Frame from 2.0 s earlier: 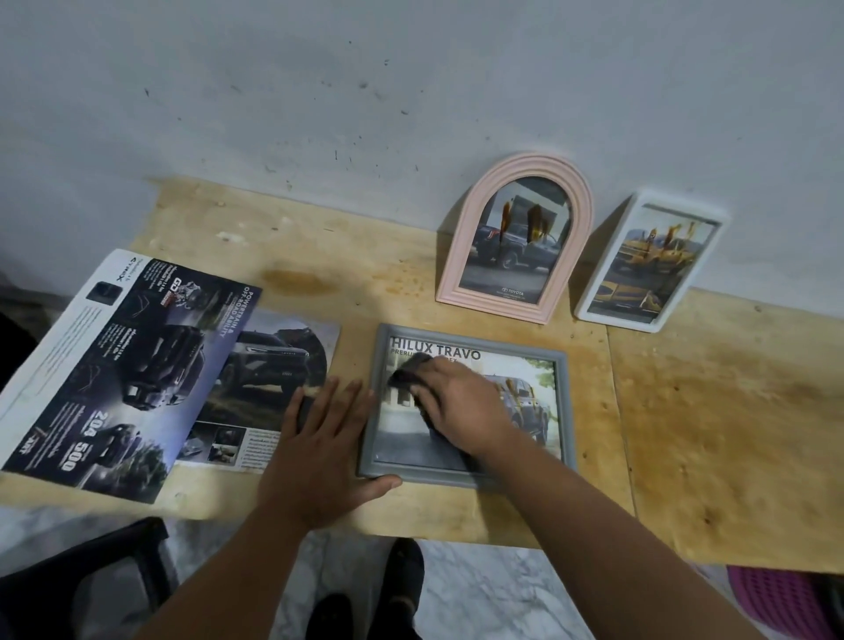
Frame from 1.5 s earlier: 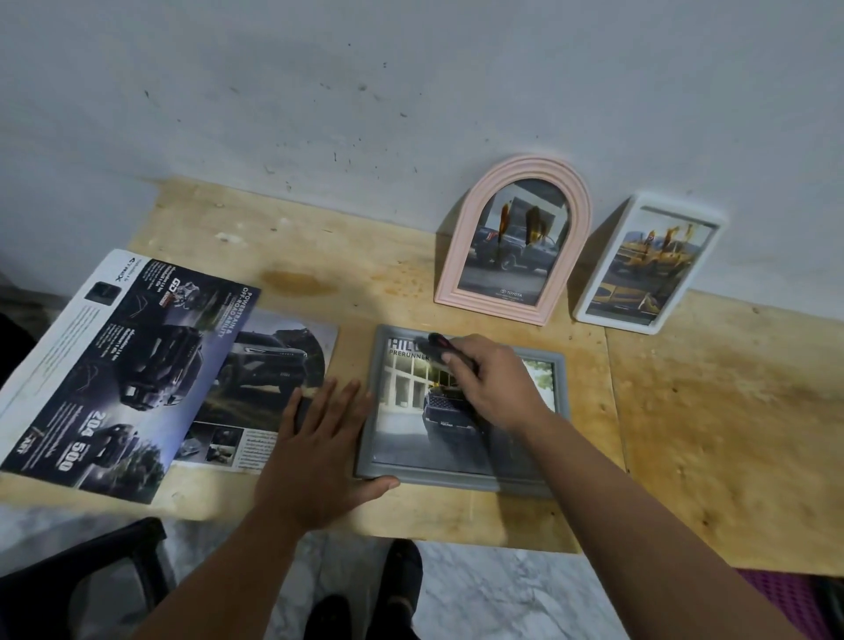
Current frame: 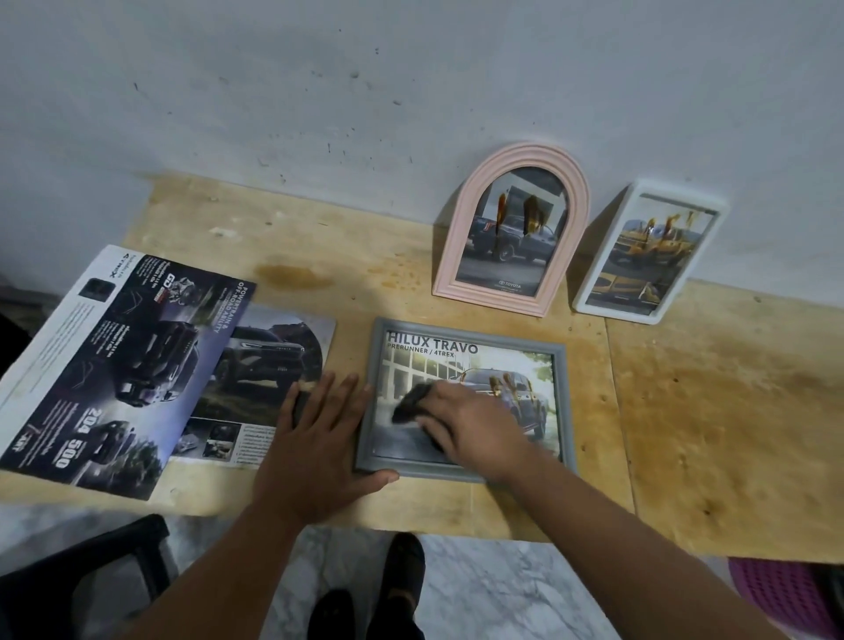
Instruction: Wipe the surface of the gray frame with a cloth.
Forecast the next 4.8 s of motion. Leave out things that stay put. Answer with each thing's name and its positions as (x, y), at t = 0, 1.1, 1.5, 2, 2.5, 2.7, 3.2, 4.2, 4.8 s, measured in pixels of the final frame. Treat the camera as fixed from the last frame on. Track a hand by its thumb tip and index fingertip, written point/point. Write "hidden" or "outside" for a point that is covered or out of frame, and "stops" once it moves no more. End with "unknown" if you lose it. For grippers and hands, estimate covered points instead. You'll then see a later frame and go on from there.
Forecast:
dark cloth: (413, 402) (509, 402) (470, 344) (469, 426) (455, 420) (462, 442) (456, 427) (485, 360) (490, 358)
right hand: (419, 416)/(405, 404) (528, 384)/(490, 385) (470, 360)/(469, 340) (472, 427)/(460, 422) (467, 436)/(458, 426) (475, 443)/(456, 433) (475, 433)/(463, 425) (497, 364)/(484, 355) (502, 358)/(491, 350)

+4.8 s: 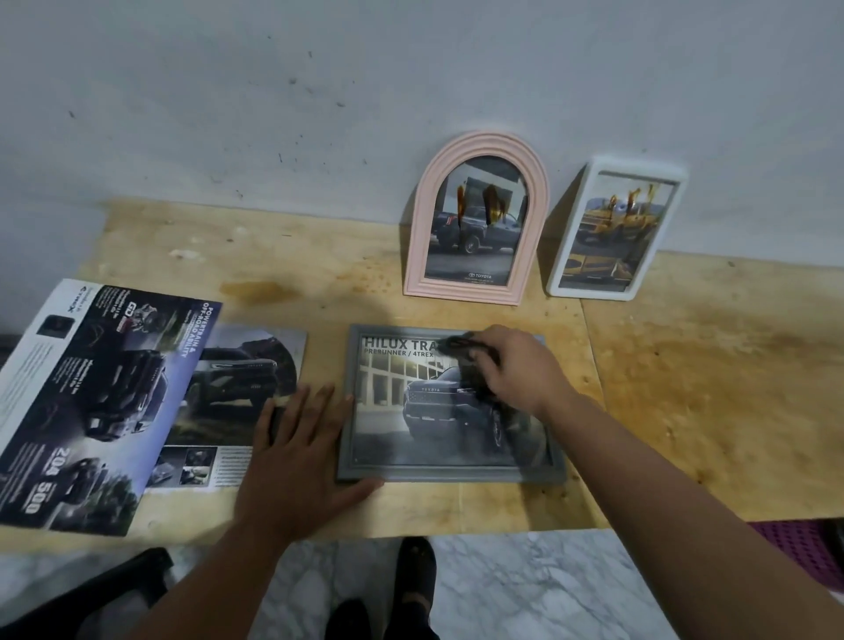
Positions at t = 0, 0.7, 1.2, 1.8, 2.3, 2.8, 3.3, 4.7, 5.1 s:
dark cloth: (464, 352) (472, 367) (479, 398) (490, 416) (465, 462) (474, 431) (473, 409) (524, 388) (484, 381)
right hand: (476, 351)/(465, 344) (484, 368)/(473, 356) (481, 390)/(459, 380) (494, 404)/(476, 394) (481, 459)/(465, 457) (492, 440)/(479, 429) (488, 406)/(476, 399) (531, 399)/(523, 380) (483, 406)/(487, 375)

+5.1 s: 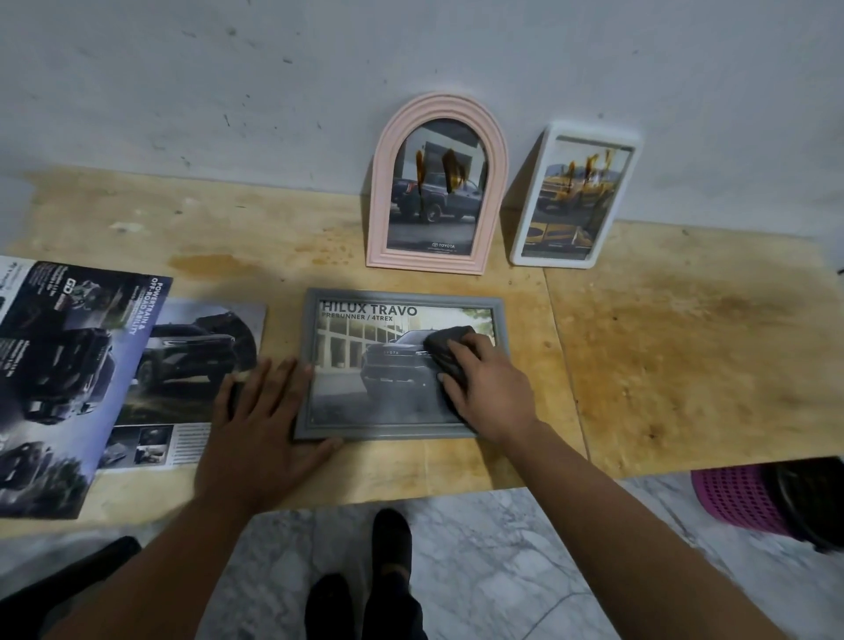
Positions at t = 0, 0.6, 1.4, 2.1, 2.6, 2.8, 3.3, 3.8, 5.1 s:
dark cloth: (448, 348) (457, 331) (462, 352) (448, 353) (453, 329) (471, 343) (467, 408) (343, 418) (312, 411)
right hand: (448, 373)/(452, 343) (476, 334)/(464, 311) (474, 357)/(465, 344) (461, 347)/(453, 339) (474, 331)/(469, 314) (492, 343)/(491, 332) (489, 402)/(474, 388) (364, 420)/(347, 401) (335, 411)/(326, 407)

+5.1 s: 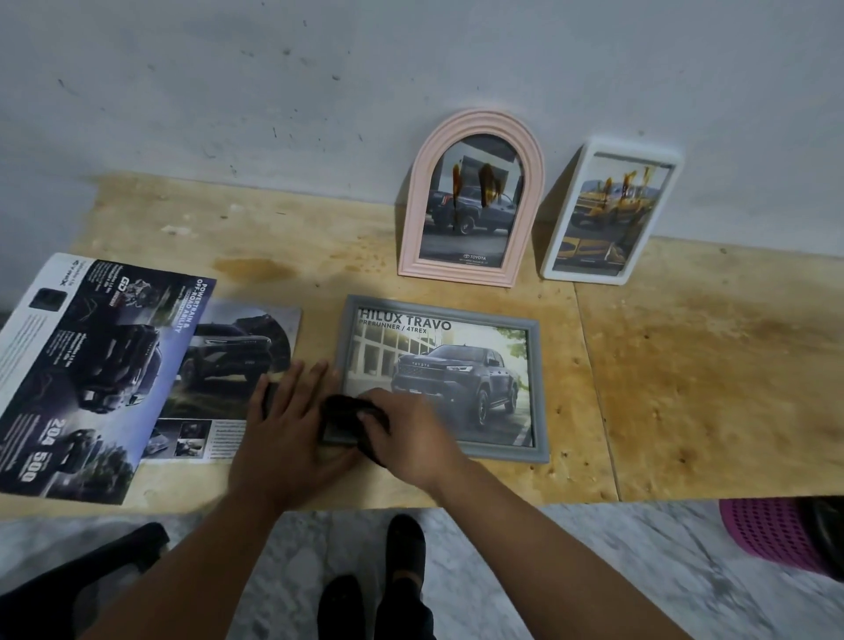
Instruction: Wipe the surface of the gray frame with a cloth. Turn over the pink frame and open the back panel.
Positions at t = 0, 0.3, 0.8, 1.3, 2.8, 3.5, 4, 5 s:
dark cloth: (350, 417) (465, 356) (348, 403) (383, 416) (607, 398) stops
gray picture frame: (439, 379) (436, 379) (438, 381) (438, 376) (445, 380) (417, 362) (280, 239) (263, 179)
left hand: (358, 442)/(331, 374) (362, 443)/(333, 371) (357, 443)/(334, 377) (360, 444)/(331, 374) (402, 371)/(354, 351) (289, 362)/(313, 371) (112, 210)/(122, 201) (298, 232)/(296, 201)
right hand: (364, 416)/(356, 412) (480, 352)/(467, 343) (358, 413)/(353, 404) (408, 428)/(385, 417) (528, 401)/(542, 385) (541, 362)/(523, 352) (377, 256)/(388, 240) (436, 278)/(440, 261)

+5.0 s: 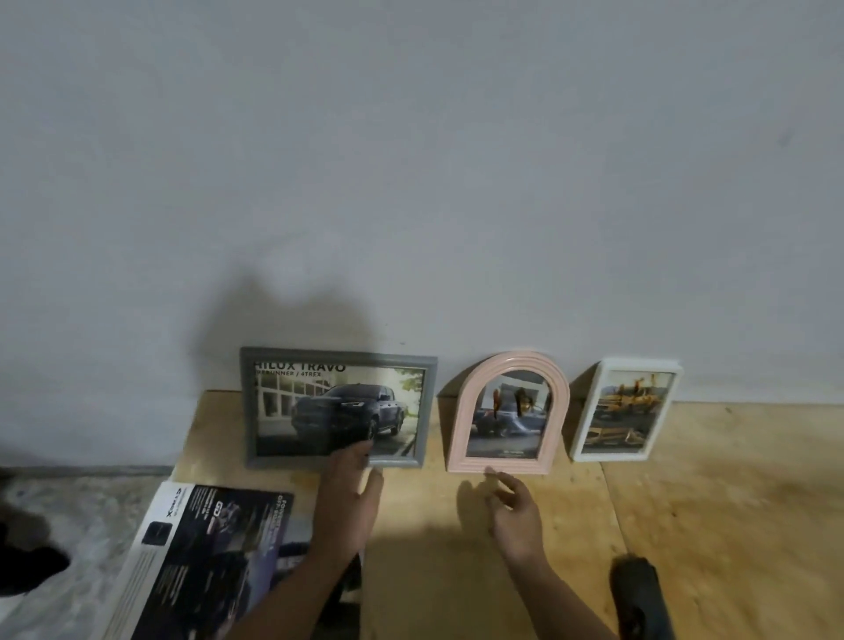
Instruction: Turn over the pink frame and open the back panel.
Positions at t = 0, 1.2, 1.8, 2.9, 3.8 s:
pink arched frame: (509, 413) (511, 517) (564, 550) (488, 576) (498, 569)
arched car photo with white back: (509, 416) (513, 518) hidden hidden hidden
left hand: (376, 472)/(372, 442) (483, 515)/(483, 501) (547, 614)/(556, 567) (458, 617)/(428, 566) outside/(425, 554)
right hand: (489, 496)/(490, 477) (594, 530)/(579, 529) (629, 560)/(615, 570) (549, 578)/(549, 565) (558, 568)/(566, 573)

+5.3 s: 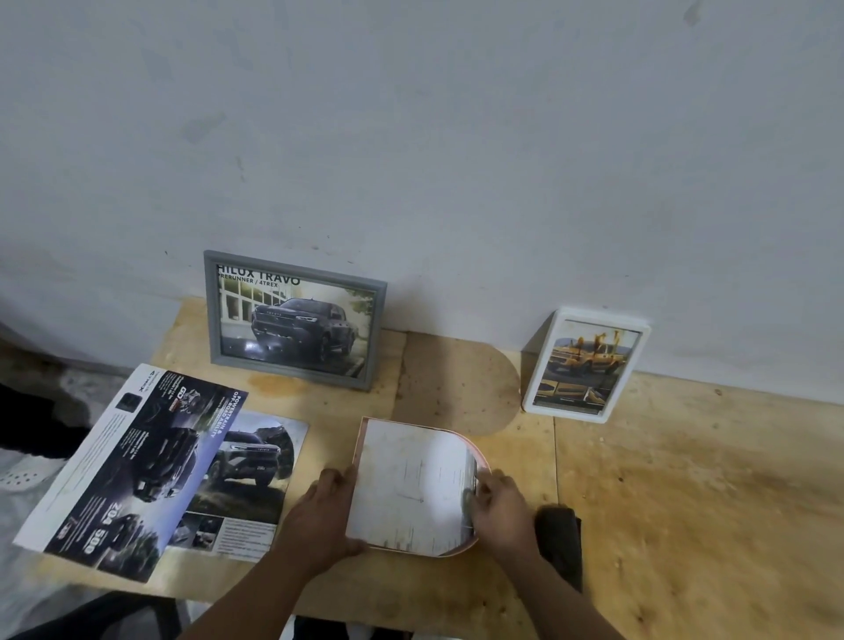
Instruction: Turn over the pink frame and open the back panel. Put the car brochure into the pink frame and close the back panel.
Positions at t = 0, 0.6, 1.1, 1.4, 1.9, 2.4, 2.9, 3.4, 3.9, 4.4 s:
pink arched frame: (417, 490) (419, 498) (438, 502) stops
arched car photo with white back: (413, 487) (412, 497) (430, 499) (364, 498) (140, 486) (115, 495) (140, 488) (140, 486) (130, 490) (129, 489)
left hand: (375, 539)/(356, 463) (377, 544)/(352, 466) (375, 489)/(360, 479) (309, 499)/(312, 487) (97, 530)/(96, 519) (65, 541)/(62, 516) (107, 594)/(114, 541) (109, 595)/(114, 538) (124, 551)/(121, 493) (120, 553)/(120, 495)
right hand: (469, 491)/(476, 474) (462, 503)/(480, 482) (501, 502)/(483, 499) (434, 468)/(416, 469) (226, 467)/(218, 454) (214, 460)/(224, 435) (233, 501)/(262, 438) (234, 499)/(266, 426) (241, 493)/(271, 422) (244, 494)/(271, 413)

